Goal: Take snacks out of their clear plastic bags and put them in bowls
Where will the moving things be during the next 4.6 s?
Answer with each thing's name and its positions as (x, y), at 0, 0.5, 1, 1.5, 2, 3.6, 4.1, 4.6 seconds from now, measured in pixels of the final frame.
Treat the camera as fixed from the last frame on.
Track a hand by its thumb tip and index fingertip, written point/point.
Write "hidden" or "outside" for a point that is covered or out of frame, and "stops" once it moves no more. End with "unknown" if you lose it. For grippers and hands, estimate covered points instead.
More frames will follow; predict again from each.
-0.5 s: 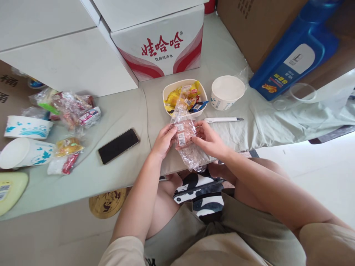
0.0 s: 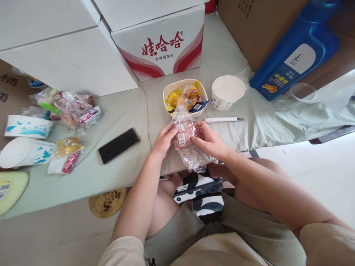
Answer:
brown snack packet: (185, 135) (186, 136) (188, 135) (189, 134) (192, 129) (197, 127) (196, 130) (200, 127)
clear plastic wrap: (187, 139) (187, 139) (189, 139) (191, 142) (192, 133) (194, 138) (188, 136) (175, 134)
left hand: (180, 127)/(180, 127) (181, 128)/(181, 129) (183, 130)/(183, 128) (182, 129)/(184, 127) (187, 134)/(180, 133) (190, 136)/(185, 142) (169, 122)/(172, 130) (142, 123)/(150, 123)
right hand: (191, 138)/(192, 129) (190, 139)/(192, 131) (187, 138)/(192, 128) (188, 136)/(190, 131) (192, 130)/(196, 128) (196, 127)/(202, 130) (191, 132)/(192, 128) (211, 115)/(194, 119)

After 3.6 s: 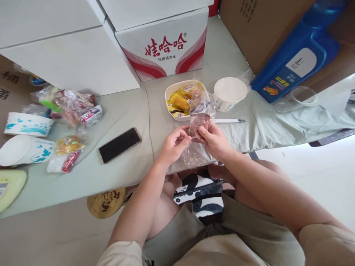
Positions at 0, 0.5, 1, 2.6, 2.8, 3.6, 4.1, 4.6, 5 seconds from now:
brown snack packet: (199, 127) (198, 130) (202, 127) (188, 96) stops
clear plastic wrap: (196, 138) (191, 136) (177, 134) (161, 130) (165, 129) (171, 139) (178, 142) (188, 143) (185, 136)
left hand: (192, 136)/(187, 142) (172, 122)/(174, 130) (144, 123)/(152, 123) (133, 122)/(138, 129) (140, 121)/(144, 127) (131, 132)/(131, 134) (166, 156)/(169, 157) (165, 151)/(166, 149) (156, 134)/(156, 138)
right hand: (199, 127)/(204, 130) (194, 132)/(195, 128) (213, 115)/(197, 119) (202, 112)/(208, 91) (192, 142)/(186, 135) (189, 157)/(186, 158) (196, 160)/(191, 155) (213, 130)/(218, 131) (214, 127)/(216, 121)

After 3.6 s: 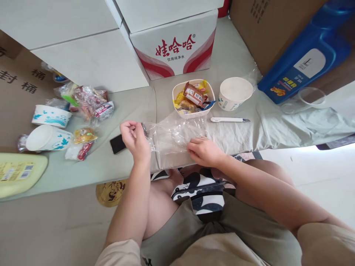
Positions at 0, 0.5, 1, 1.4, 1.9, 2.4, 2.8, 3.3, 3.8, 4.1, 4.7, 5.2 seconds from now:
clear plastic wrap: (175, 134) (183, 138) (192, 138) (189, 132) (185, 137) (185, 136) (193, 155) (188, 148) (193, 141) (189, 142) stops
left hand: (140, 125)/(140, 127) (170, 150)/(173, 152) (169, 144)/(170, 142) (162, 128)/(162, 133) (164, 133)/(165, 135) (165, 135)/(164, 129) (174, 140)/(177, 134) (179, 134)/(173, 122) (199, 148)/(198, 137) (181, 135)/(181, 135) (192, 143)/(191, 137) (177, 134)/(177, 137)
right hand: (192, 152)/(189, 154) (198, 155)/(194, 151) (216, 126)/(221, 128) (217, 124)/(219, 118) (209, 141)/(203, 124) (207, 144)/(203, 122) (202, 155)/(198, 137) (198, 154)/(193, 129) (204, 145)/(200, 122) (203, 145)/(205, 118) (198, 144)/(192, 137) (205, 142)/(202, 142)

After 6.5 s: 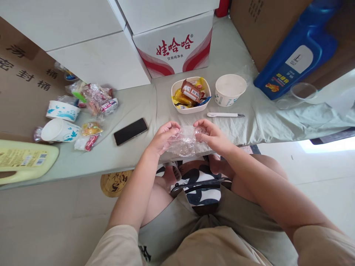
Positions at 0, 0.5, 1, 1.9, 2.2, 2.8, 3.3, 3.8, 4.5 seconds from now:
clear plastic wrap: (185, 140) (186, 141) (188, 133) (188, 137) (187, 132) (191, 132) (188, 133) (163, 122) hidden
left hand: (181, 130)/(178, 128) (184, 134)/(176, 123) (184, 134)/(179, 130) (171, 124)/(171, 131) (179, 131)/(173, 129) (189, 133)/(185, 131) (189, 134)/(185, 132) (170, 120)/(154, 120) (224, 84)/(233, 79)
right hand: (195, 137)/(194, 127) (192, 141)/(194, 139) (195, 130)/(197, 121) (213, 111)/(203, 130) (195, 131)/(197, 126) (192, 132)/(193, 127) (194, 134)/(196, 133) (189, 126)/(188, 127) (185, 124)/(181, 125)

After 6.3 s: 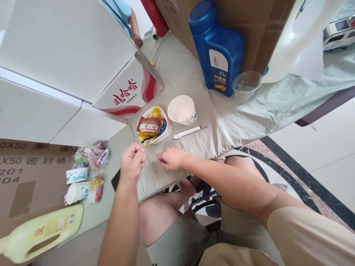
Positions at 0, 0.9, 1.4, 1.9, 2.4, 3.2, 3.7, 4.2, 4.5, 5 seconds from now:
red-and-white snack in clear plastic: (103, 158) (103, 158) (103, 158) (118, 161) (157, 163) (155, 153) stops
white utility knife: (189, 132) (189, 132) hidden hidden hidden (184, 137) (165, 148) (163, 152) (157, 153) (169, 141)
left hand: (149, 144)/(140, 153) (141, 167)/(142, 172) (144, 174)/(151, 165) (148, 178)/(156, 170) (143, 159)/(152, 159) (150, 158)/(151, 151) (156, 165)/(154, 153) stops
right hand: (162, 163)/(162, 163) (167, 166)/(172, 163) (105, 165)/(99, 162) (113, 160)/(113, 159) (154, 162)/(162, 164) (184, 141)/(183, 137) (157, 149)/(166, 143) (154, 148)/(164, 148) (151, 156)/(160, 149) (165, 143)/(171, 140)

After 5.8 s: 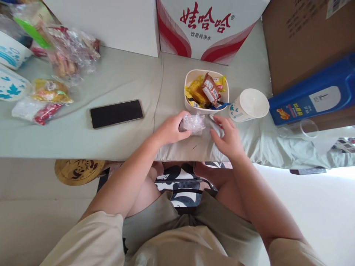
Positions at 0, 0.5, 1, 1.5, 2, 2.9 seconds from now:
red-and-white snack in clear plastic: (192, 123) (193, 125) (194, 127) (188, 124) (190, 128) (192, 131)
left hand: (190, 132)/(190, 118) (189, 134)/(191, 120) (196, 139)/(198, 114) (182, 112)/(186, 109) (186, 116)/(181, 126) (186, 119)/(182, 128)
right hand: (212, 131)/(211, 118) (200, 137)/(199, 138) (202, 133)/(198, 136) (194, 139)/(195, 124) (196, 137)/(193, 128) (204, 134)/(198, 129)

